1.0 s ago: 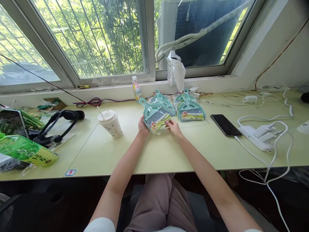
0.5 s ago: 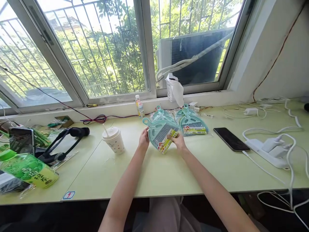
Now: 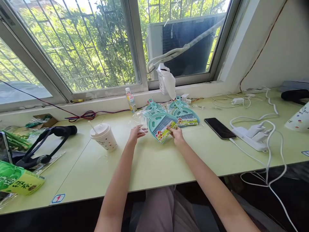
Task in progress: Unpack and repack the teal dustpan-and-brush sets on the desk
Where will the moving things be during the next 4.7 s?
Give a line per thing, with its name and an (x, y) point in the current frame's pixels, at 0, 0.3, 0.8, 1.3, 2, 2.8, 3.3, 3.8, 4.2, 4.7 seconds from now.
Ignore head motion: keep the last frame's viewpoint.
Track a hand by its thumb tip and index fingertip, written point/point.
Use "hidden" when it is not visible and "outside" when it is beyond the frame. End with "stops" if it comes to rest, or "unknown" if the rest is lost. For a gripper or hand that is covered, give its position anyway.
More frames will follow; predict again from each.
teal dustpan: (159, 125) (163, 122) (156, 127) (156, 131) (154, 127) (165, 148) (175, 154) (173, 151) (174, 149) (166, 139)
teal hand brush: (160, 126) (163, 123) (156, 126) (155, 130) (174, 140) (198, 152) (177, 154) (174, 151) (175, 149) (166, 139)
colourful paper label: (167, 131) (168, 130) (163, 132) (222, 131) stops
clear plastic bag: (140, 120) (119, 133) stops
left hand: (141, 126)/(141, 125) (127, 122)/(129, 120) (149, 127)/(148, 125) (147, 128)/(147, 127) (143, 125)/(143, 125) (156, 140)/(149, 142) (157, 145)/(155, 140) (157, 140)/(163, 139) (157, 140)/(162, 138) (160, 132)/(158, 124)
right hand: (167, 127)/(171, 126) (169, 126)/(173, 126) (163, 128)/(166, 128) (190, 119)/(186, 118) unknown

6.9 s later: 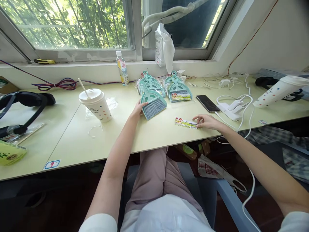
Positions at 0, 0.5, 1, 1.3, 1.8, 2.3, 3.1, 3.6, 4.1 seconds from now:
teal dustpan: (153, 104) (153, 103) (153, 103) (152, 103) (148, 96) (151, 93) (155, 93) (154, 97) (154, 99)
teal hand brush: (153, 105) (153, 104) (153, 103) (152, 103) (149, 96) (152, 93) (156, 93) (154, 97) (155, 99)
colourful paper label: (187, 123) (188, 123) (160, 111) (157, 107) (155, 98) (158, 96) (164, 96) (161, 99) (160, 100)
clear plastic bag: (110, 105) (110, 105) (110, 105) (110, 105) (110, 105) (110, 105) (131, 100) (125, 104) (123, 99)
left hand: (148, 103)/(147, 99) (148, 103)/(147, 99) (153, 104)/(150, 101) (154, 107)/(150, 102) (149, 100)/(143, 94) (143, 95)/(136, 88) (126, 105)/(125, 96) (130, 107)/(135, 110) (125, 106)/(131, 102)
right hand: (196, 127)/(193, 122) (191, 124)/(192, 121) (160, 105)/(158, 103) (158, 103)/(159, 101) (158, 98)/(160, 94) (159, 98)/(159, 97) (162, 98)/(163, 97) (161, 101)/(160, 99) (161, 101)/(160, 99)

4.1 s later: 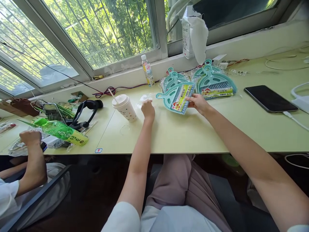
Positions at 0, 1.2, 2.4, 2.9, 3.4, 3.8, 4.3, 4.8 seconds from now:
teal dustpan: (177, 97) (176, 92) (177, 90) (180, 90) (177, 91) (173, 94) (166, 102) (173, 94)
teal hand brush: (178, 97) (176, 92) (178, 90) (181, 90) (177, 91) (174, 94) (167, 102) (174, 95)
colourful paper label: (183, 99) (182, 95) (184, 95) (185, 94) (183, 95) (178, 101) (176, 104) (181, 98)
clear plastic bag: (146, 100) (155, 83) (169, 85) (174, 86) (172, 88) (170, 92) (165, 101) (173, 94)
left hand: (147, 106)/(153, 102) (153, 95)/(149, 91) (179, 101)/(171, 97) (178, 99)/(173, 97) (173, 98)/(165, 87) (170, 103)/(174, 96) (170, 103)/(174, 94) (174, 105)/(179, 96)
right hand: (185, 99)/(184, 97) (183, 95)/(184, 93) (183, 96)/(185, 95) (184, 95)/(186, 94) (181, 96)/(182, 94) (177, 100)/(179, 98) (174, 105)/(174, 101) (180, 100)/(181, 97)

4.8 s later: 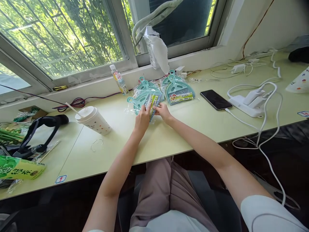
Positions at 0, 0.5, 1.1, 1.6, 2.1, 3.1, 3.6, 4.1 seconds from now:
teal dustpan: (145, 103) (149, 96) (148, 99) (149, 97) (148, 100) (147, 105) (149, 103) (152, 99)
teal hand brush: (146, 103) (149, 97) (148, 99) (149, 97) (148, 101) (147, 105) (150, 104) (153, 100)
colourful paper label: (153, 106) (156, 100) (154, 104) (154, 103) (154, 105) (149, 108) (152, 110) (155, 106)
clear plastic bag: (144, 103) (148, 97) (147, 99) (149, 98) (148, 102) (147, 105) (149, 104) (152, 101)
left hand: (147, 113)/(150, 104) (153, 114)/(156, 113) (144, 106)/(136, 105) (146, 106)/(146, 104) (148, 109)/(143, 108) (141, 112)/(141, 109) (147, 117)/(145, 111) (146, 110)/(143, 107)
right hand: (152, 107)/(153, 105) (155, 102)/(157, 101) (152, 103)/(155, 101) (156, 103)/(157, 100) (155, 105)/(156, 102) (159, 98)/(161, 101) (159, 103)/(161, 96) (162, 101)/(165, 97)

